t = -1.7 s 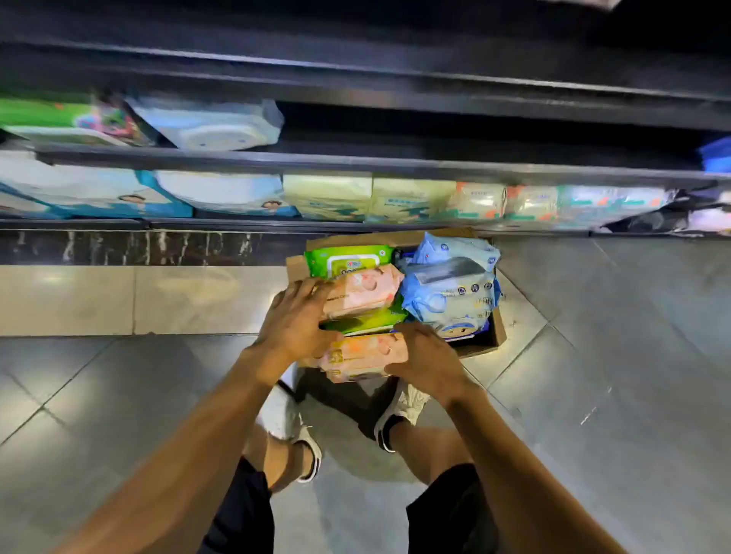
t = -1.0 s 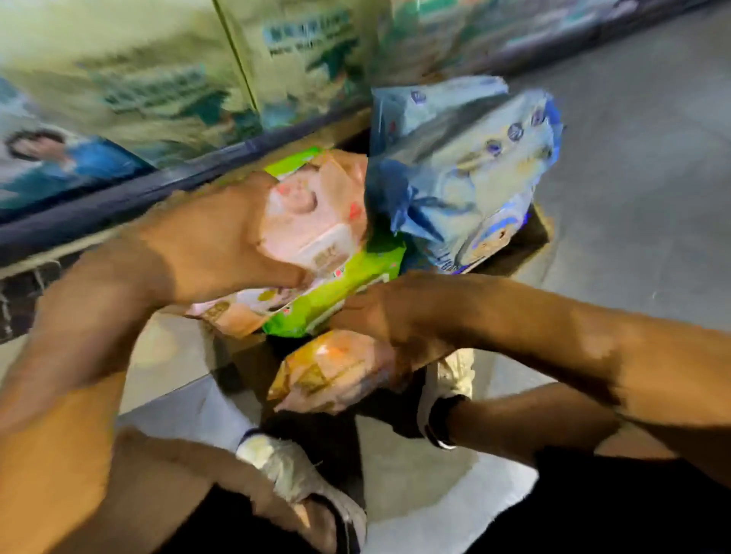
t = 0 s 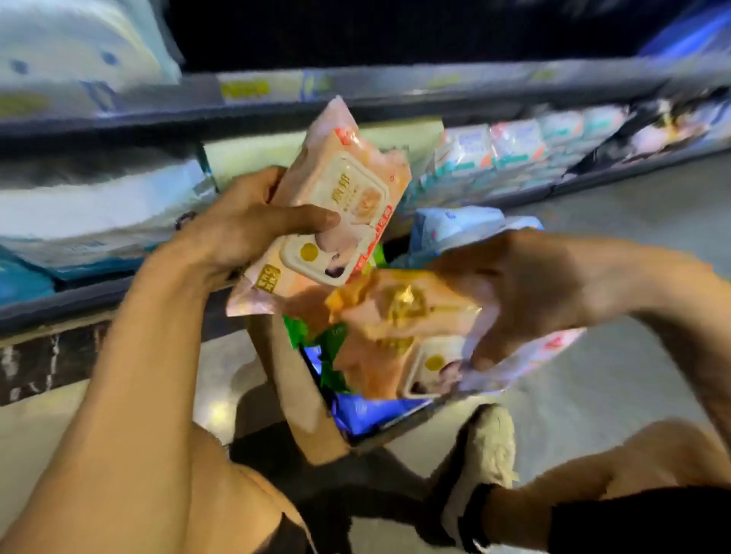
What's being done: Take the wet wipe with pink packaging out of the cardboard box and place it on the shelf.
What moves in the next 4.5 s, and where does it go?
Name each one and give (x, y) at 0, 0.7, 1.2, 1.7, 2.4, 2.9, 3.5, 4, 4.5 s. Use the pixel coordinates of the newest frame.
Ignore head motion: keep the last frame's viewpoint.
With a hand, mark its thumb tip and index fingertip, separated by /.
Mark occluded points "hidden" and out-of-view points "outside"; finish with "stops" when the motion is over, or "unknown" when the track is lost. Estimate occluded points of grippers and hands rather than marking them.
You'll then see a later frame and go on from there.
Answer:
pink wet wipe pack with baby picture: (326, 217) (336, 185) (479, 72) (476, 31) outside outside outside outside outside
pink wet wipe pack with baby picture: (440, 337) (705, 168) outside outside outside outside outside outside outside
left hand: (336, 228)/(323, 195) (579, 203)/(533, 170) outside/(710, 49) outside outside outside outside outside outside
right hand: (468, 375)/(425, 301) (703, 164)/(651, 120) outside outside outside outside outside outside outside

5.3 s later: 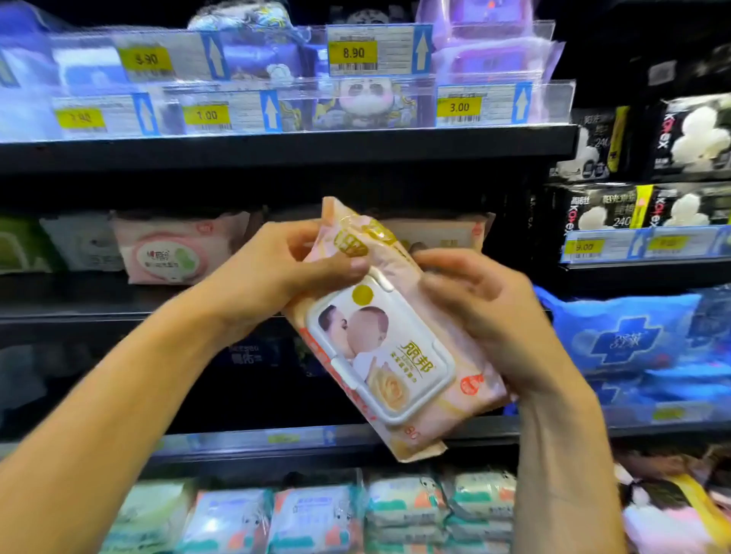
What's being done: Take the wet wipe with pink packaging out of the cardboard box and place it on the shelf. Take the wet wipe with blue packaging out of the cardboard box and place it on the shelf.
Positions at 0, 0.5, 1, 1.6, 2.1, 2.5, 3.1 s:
pink wet wipe pack with baby picture: (388, 334) (380, 246) (412, 265) (444, 257) (477, 255) stops
left hand: (362, 271)/(367, 257) (329, 210)/(335, 215) (389, 288)/(372, 221) (406, 280)/(390, 222) (145, 421)/(169, 346) outside/(3, 541) outside
right hand: (417, 295)/(416, 262) (421, 285)/(438, 228) (447, 297)/(479, 223) (474, 282)/(498, 224) (199, 355)/(227, 288) outside/(81, 511) outside

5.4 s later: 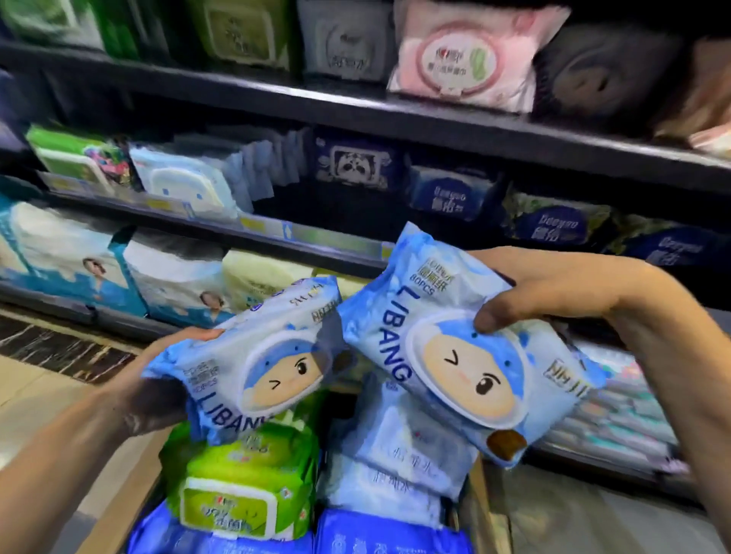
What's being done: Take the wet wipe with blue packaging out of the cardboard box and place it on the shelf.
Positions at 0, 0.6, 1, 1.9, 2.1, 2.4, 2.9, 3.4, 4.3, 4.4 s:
blue LIBANG cartoon wet wipe pack: hidden hidden (676, 27) (640, 37) (633, 39) (658, 61) (637, 71) (621, 76) hidden hidden
blue LIBANG cartoon wet wipe pack: (466, 346) (664, 250) outside outside outside outside outside outside (722, 96) outside

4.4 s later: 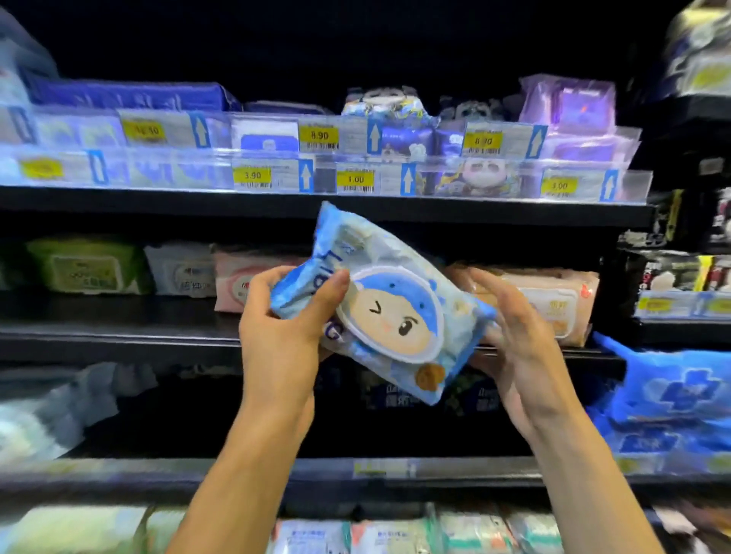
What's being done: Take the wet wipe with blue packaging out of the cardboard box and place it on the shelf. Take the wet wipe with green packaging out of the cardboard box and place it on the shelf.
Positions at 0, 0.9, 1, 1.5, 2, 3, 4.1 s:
blue LIBANG cartoon wet wipe pack: (383, 306) (365, 302) (365, 300) (380, 293) (397, 291) (378, 300) (378, 300)
left hand: (345, 279)/(312, 270) (346, 311)/(313, 256) (352, 318)/(328, 261) (355, 328)/(343, 265) (360, 325)/(341, 272) (256, 458)/(251, 376) outside
right hand: (486, 286)/(461, 276) (387, 328)/(436, 268) (389, 329)/(439, 264) (406, 327)/(420, 276) (419, 333)/(424, 285) (310, 511)/(292, 439) outside

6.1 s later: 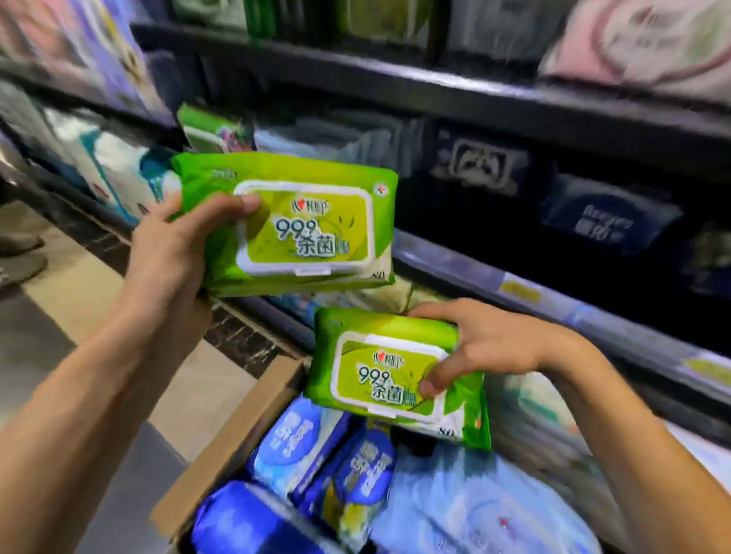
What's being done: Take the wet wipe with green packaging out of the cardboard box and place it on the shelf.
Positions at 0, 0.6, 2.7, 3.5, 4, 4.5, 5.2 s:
green wet wipe pack: (286, 225) (99, 45) hidden hidden hidden hidden hidden
green wet wipe pack: (400, 375) (263, 214) hidden outside outside outside outside
left hand: (244, 200)/(244, 189) (109, 40)/(129, 45) unknown
right hand: (424, 389)/(407, 342) (325, 233)/(299, 164) unknown

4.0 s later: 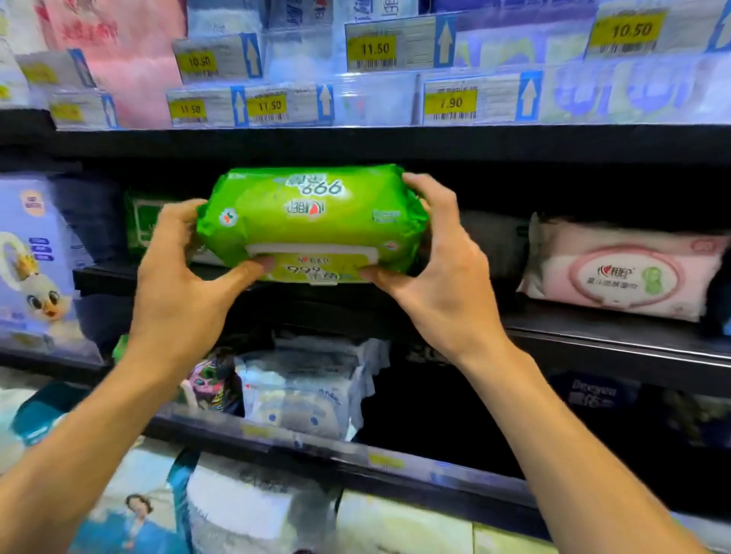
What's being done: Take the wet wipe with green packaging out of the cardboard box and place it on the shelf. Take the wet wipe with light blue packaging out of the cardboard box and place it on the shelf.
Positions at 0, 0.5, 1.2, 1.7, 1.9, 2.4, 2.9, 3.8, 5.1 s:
green wet wipe pack: (313, 225) (281, 244) (273, 248) (389, 316) stops
light blue pure-water wet wipe pack: outside outside outside outside outside outside outside outside (560, 547)
left hand: (274, 260)/(225, 209) (274, 246)/(262, 194) (278, 255)/(249, 212) outside/(536, 519) outside outside outside outside outside/(531, 526)
right hand: (360, 273)/(405, 179) (324, 265)/(338, 200) (377, 280)/(368, 216) outside/(668, 478) outside outside outside outside outside

